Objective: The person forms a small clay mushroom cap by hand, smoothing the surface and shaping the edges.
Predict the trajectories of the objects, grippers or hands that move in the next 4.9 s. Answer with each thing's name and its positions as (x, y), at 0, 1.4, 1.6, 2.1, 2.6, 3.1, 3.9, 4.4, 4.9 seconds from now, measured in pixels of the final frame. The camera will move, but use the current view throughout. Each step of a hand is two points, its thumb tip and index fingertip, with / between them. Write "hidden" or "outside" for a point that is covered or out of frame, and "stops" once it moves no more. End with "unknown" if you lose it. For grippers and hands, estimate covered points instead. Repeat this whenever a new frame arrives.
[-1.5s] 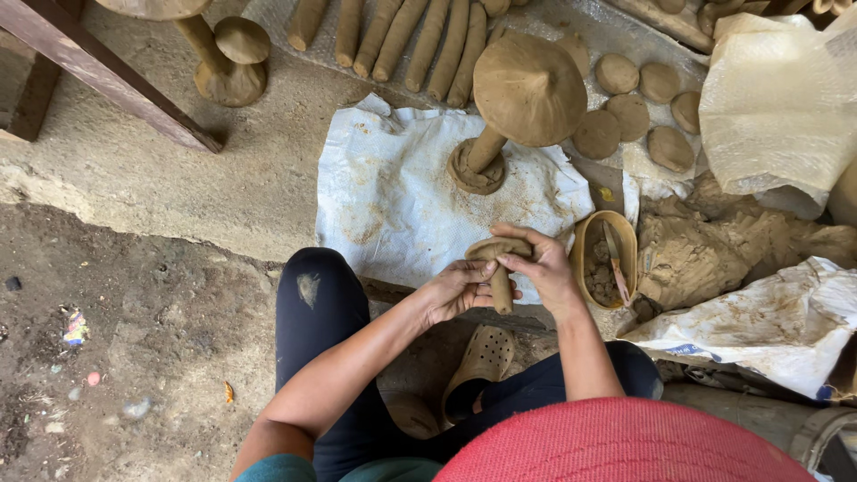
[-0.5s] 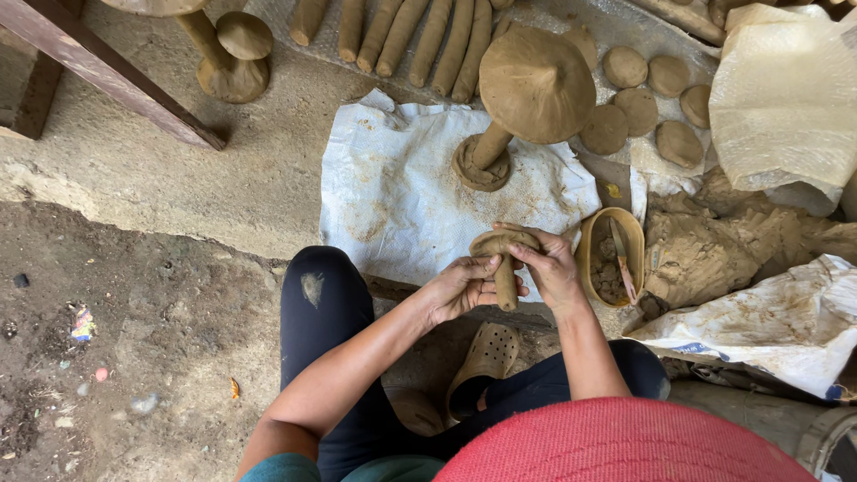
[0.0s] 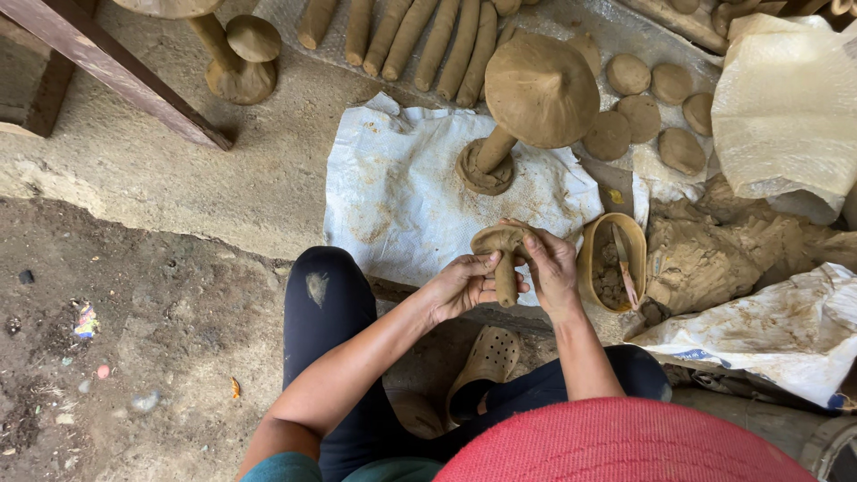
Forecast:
right hand: (528, 236)/(514, 223) (518, 246)/(513, 226) (519, 240)/(514, 226) (533, 237)/(508, 233) (518, 250)/(505, 225) (515, 257)/(507, 231) (516, 250)/(507, 231) (517, 244)/(526, 219) (527, 246)/(541, 226)

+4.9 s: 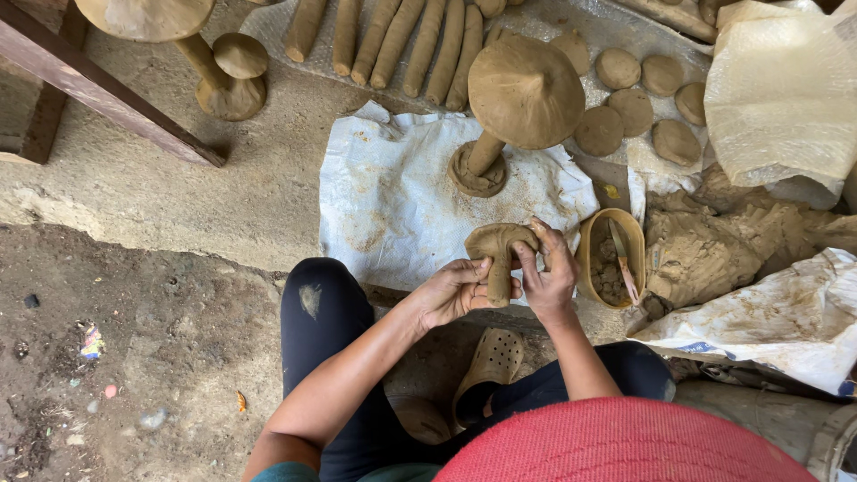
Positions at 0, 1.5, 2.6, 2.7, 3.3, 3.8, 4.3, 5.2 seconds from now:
small clay mushroom: (501, 252) (469, 271) (469, 271) (470, 270) (465, 273) (469, 280) (478, 303) (486, 304)
left hand: (484, 257)/(509, 267) (490, 283)/(490, 263) (480, 281)/(472, 272) (481, 280)/(469, 273) (481, 276)/(472, 269) (487, 297)/(476, 263) (493, 326)/(506, 295) (500, 321)/(507, 301)
right hand: (523, 246)/(536, 225) (469, 299)/(476, 254) (475, 273)/(478, 254) (466, 280)/(480, 253) (474, 268)/(483, 249) (474, 296)/(477, 274) (484, 322)/(480, 288) (500, 334)/(494, 301)

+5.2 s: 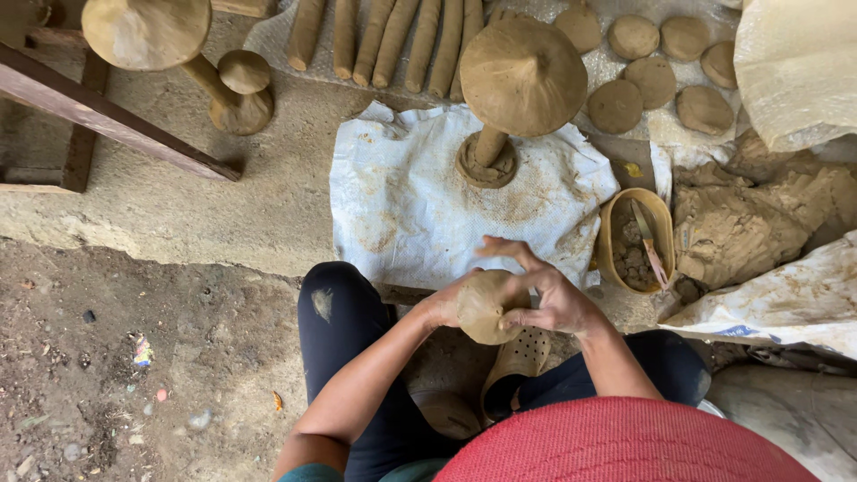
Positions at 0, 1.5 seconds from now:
small clay mushroom: (491, 307) (472, 280)
left hand: (510, 323)/(518, 301) (492, 298)/(495, 262)
right hand: (503, 338)/(494, 305) (478, 303)/(484, 278)

